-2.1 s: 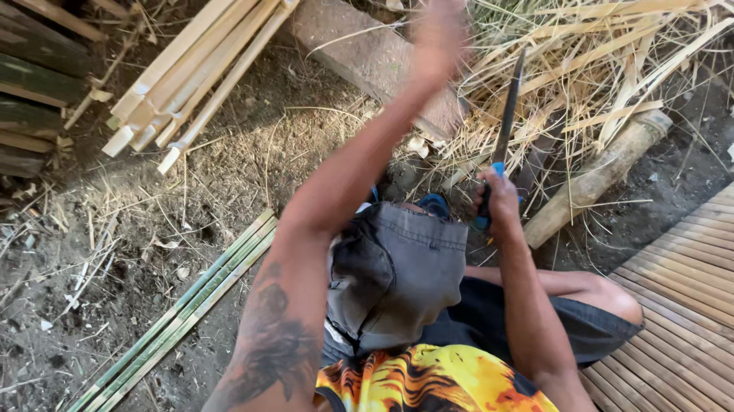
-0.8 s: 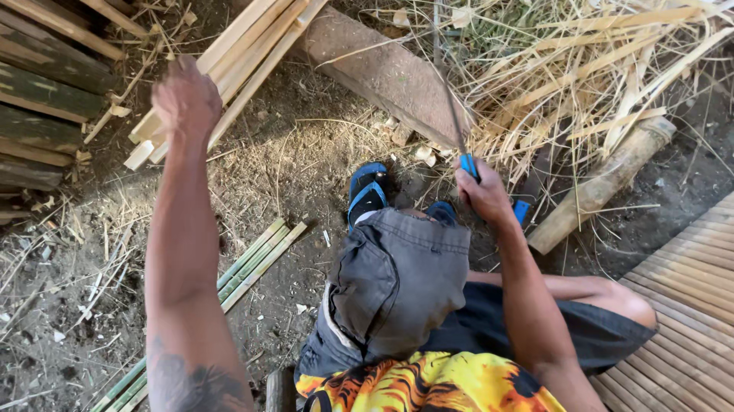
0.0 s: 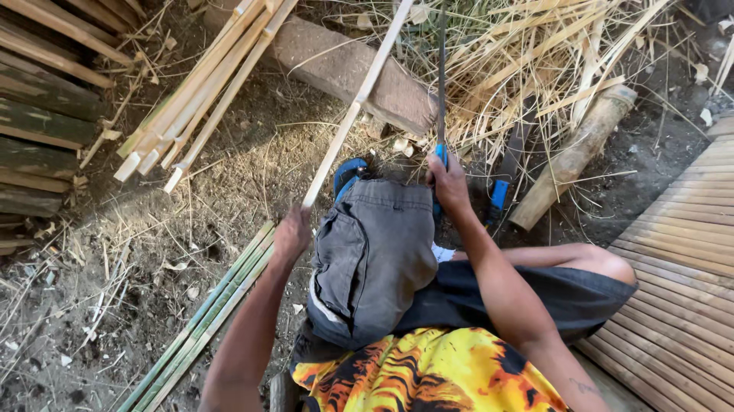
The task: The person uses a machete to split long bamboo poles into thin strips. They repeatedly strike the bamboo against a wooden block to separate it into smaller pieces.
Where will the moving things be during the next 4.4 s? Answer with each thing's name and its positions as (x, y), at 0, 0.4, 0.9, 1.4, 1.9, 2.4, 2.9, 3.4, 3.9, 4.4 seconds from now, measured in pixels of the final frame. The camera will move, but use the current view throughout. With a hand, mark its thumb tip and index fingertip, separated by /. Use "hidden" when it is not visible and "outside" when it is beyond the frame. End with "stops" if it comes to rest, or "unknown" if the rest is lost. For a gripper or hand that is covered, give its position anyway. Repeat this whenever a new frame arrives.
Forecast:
machete with blue handle: (442, 103) (443, 118) (362, 137) (392, 103) (409, 98) (441, 66) (431, 64) (403, 75) (415, 75) (440, 66)
long bamboo strip with green back: (356, 109) (356, 79) (375, 88) (370, 97) (370, 105) (351, 124) (335, 133) (316, 147) (311, 164) (304, 168)
left hand: (301, 207)/(295, 208) (307, 161)/(305, 165) (345, 144)/(350, 162) (331, 168)/(333, 184) (321, 189)/(322, 193) (309, 201)/(291, 194) (319, 184)/(305, 180) (314, 183)/(296, 171) (309, 195)/(292, 190) (315, 178)/(298, 174)
right hand: (431, 156)/(431, 165) (436, 161)/(438, 167) (408, 168)/(423, 167) (426, 149)/(442, 149) (436, 127)/(450, 126) (455, 103)/(472, 108) (454, 103)/(471, 108) (434, 113)/(452, 111) (442, 109)/(457, 110) (450, 102)/(463, 108)

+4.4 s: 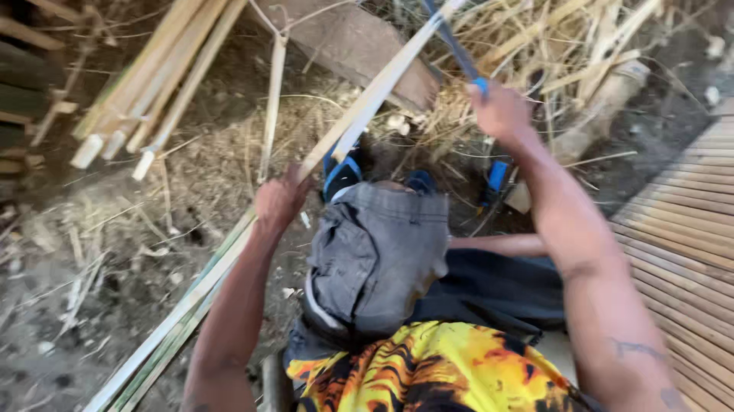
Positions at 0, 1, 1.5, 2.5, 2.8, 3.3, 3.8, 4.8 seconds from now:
machete with blue handle: (455, 48) (438, 62) (424, 71) (343, 139) (428, 55) (385, 81) (369, 130) (461, 89)
long bamboo strip with green back: (304, 172) (287, 189) (266, 188) (285, 192) (291, 205) (289, 194) (280, 199) (394, 155)
long bent bamboo shaving: (373, 97) (357, 113) (363, 114) (330, 123) (313, 157) (314, 157) (285, 178) (338, 115)
left hand: (314, 174)/(295, 167) (286, 212)/(268, 203) (364, 115)/(344, 109) (274, 209)/(261, 200) (270, 239)/(255, 227) (335, 162)/(326, 153) (284, 213)/(274, 214) (277, 164)/(240, 128)
right hand: (465, 91)/(478, 97) (467, 106)/(488, 102) (443, 120)/(459, 128) (414, 142)/(432, 139) (459, 100)/(478, 97) (425, 131)/(441, 132) (433, 142)/(449, 143) (466, 138)/(458, 158)

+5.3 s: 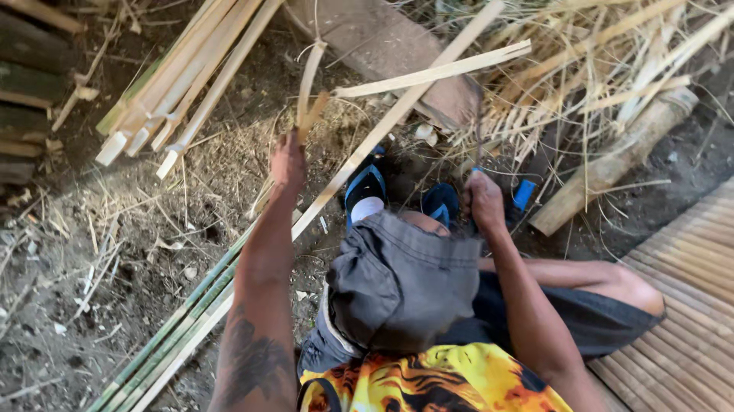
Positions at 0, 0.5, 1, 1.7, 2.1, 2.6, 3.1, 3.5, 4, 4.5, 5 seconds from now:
machete with blue handle: (478, 132) (486, 150) (518, 133) (493, 107) (455, 87) (452, 82) (663, 53) (378, 166) (462, 80) (559, 63) (635, 44)
long bamboo strip with green back: (321, 200) (321, 200) (321, 200) (338, 173) (337, 184) (347, 176) (314, 200) (344, 177) (336, 186) (318, 199) (313, 203)
short pale bamboo shaving: (302, 105) (415, 17) hidden hidden hidden hidden hidden hidden hidden hidden hidden
long bent bamboo shaving: (373, 88) (441, 9) (612, 27) hidden hidden hidden hidden hidden hidden hidden hidden
left hand: (301, 148)/(295, 129) (356, 58)/(344, 41) (507, 20)/outside (335, 181)/(332, 175) (343, 187)/(341, 174) (367, 164)/(359, 161) (301, 217)/(298, 212) (357, 167)/(357, 176) (345, 186)/(345, 182) (315, 208)/(312, 201) (301, 220)/(299, 214)
right hand: (477, 174)/(468, 191) (476, 185)/(471, 197) (498, 191)/(492, 207) (485, 176)/(493, 171) (484, 159)/(494, 164) (485, 137)/(502, 141) (639, 86)/(629, 106) (435, 189)/(456, 181) (487, 127)/(507, 129) (561, 105)/(558, 106) (612, 71)/(602, 87)

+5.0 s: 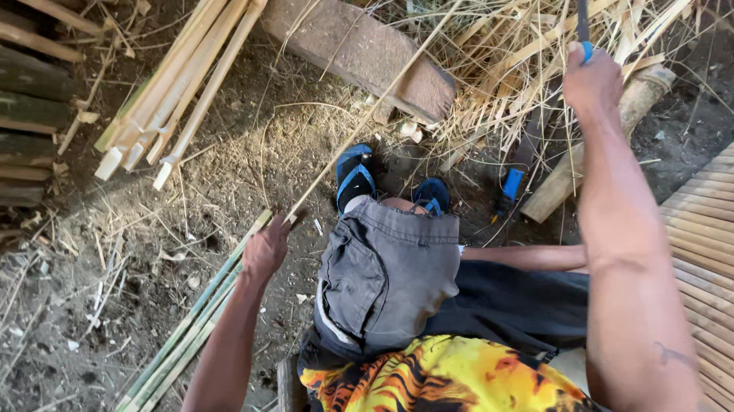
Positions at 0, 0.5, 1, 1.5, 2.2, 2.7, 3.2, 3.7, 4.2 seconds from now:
machete with blue handle: (584, 25) (510, 40) (486, 63) (463, 61) (387, 104) (458, 62) (617, 37) (455, 60) (448, 71)
long bamboo strip with green back: (298, 206) (297, 207) (297, 205) (297, 201) (322, 186) (316, 193) (291, 218) (287, 217) (189, 245)
left hand: (286, 223)/(284, 218) (283, 226)/(282, 228) (302, 208)/(294, 196) (301, 214)/(287, 199) (342, 161)/(337, 166) (318, 196)/(316, 190) (267, 252)/(268, 246) (333, 193)/(335, 186) (252, 172)/(220, 140)
right hand: (565, 52)/(561, 69) (514, 77)/(530, 84) (500, 111)/(517, 117) (492, 112)/(510, 114) (430, 154)/(445, 156) (468, 106)/(487, 109) (605, 61)/(596, 85) (474, 116)/(498, 111) (474, 139)/(493, 140)

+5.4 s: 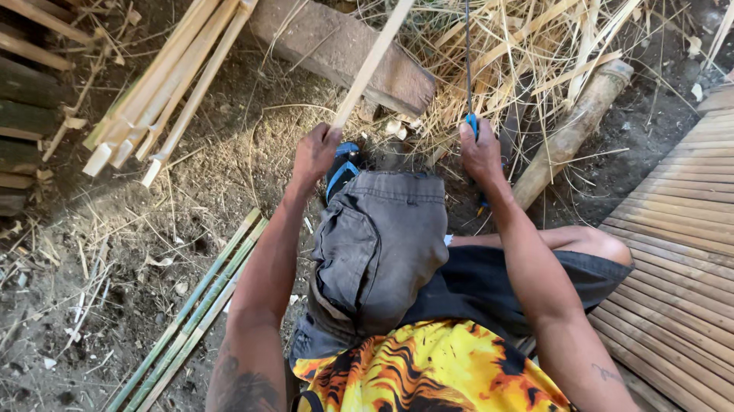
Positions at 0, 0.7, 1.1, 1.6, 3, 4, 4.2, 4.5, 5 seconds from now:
machete with blue handle: (468, 74) (412, 64) (488, 38) (392, 79) (387, 79) (375, 91) (347, 129) (375, 88) (482, 43)
long bamboo strip with green back: (342, 120) (331, 151) (317, 157) (314, 163) (313, 154) (309, 156) (315, 148) (311, 157) (297, 173)
left hand: (338, 131)/(334, 140) (306, 189)/(302, 208) (268, 220)/(261, 238) (295, 182)/(287, 190) (301, 178)/(290, 185) (303, 161)/(298, 174) (306, 159)/(305, 171) (304, 171)/(296, 190) (278, 198)/(272, 207)
right hand: (464, 124)/(468, 126) (439, 109)/(459, 107) (483, 75)/(503, 82) (436, 127)/(441, 114) (432, 132)/(447, 131) (427, 138)/(440, 147) (407, 164)/(422, 163) (410, 124)/(423, 123) (490, 69)/(509, 79)

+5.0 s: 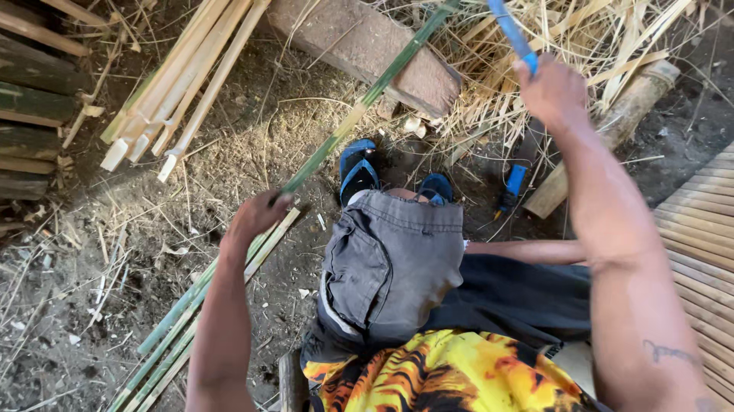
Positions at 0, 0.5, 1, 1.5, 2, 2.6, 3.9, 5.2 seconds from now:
machete with blue handle: (513, 34) (404, 72) (369, 137) (450, 60) (519, 30) (544, 10) (524, 25) (477, 55)
long bamboo strip with green back: (307, 169) (320, 161) (318, 158) (311, 183) (299, 186) (298, 191) (303, 193) (311, 181)
left hand: (288, 197)/(282, 204) (311, 177)/(307, 180) (306, 178)/(303, 168) (370, 123)/(361, 102) (284, 206)/(285, 205) (284, 215)/(280, 213) (301, 202)/(300, 200) (338, 162)/(327, 140)
right hand: (520, 65)/(540, 75) (455, 128)/(468, 119) (421, 165)/(440, 154) (466, 107)/(484, 114) (516, 68)/(535, 79) (539, 48)/(552, 60) (526, 59)/(540, 72) (485, 95)/(502, 101)

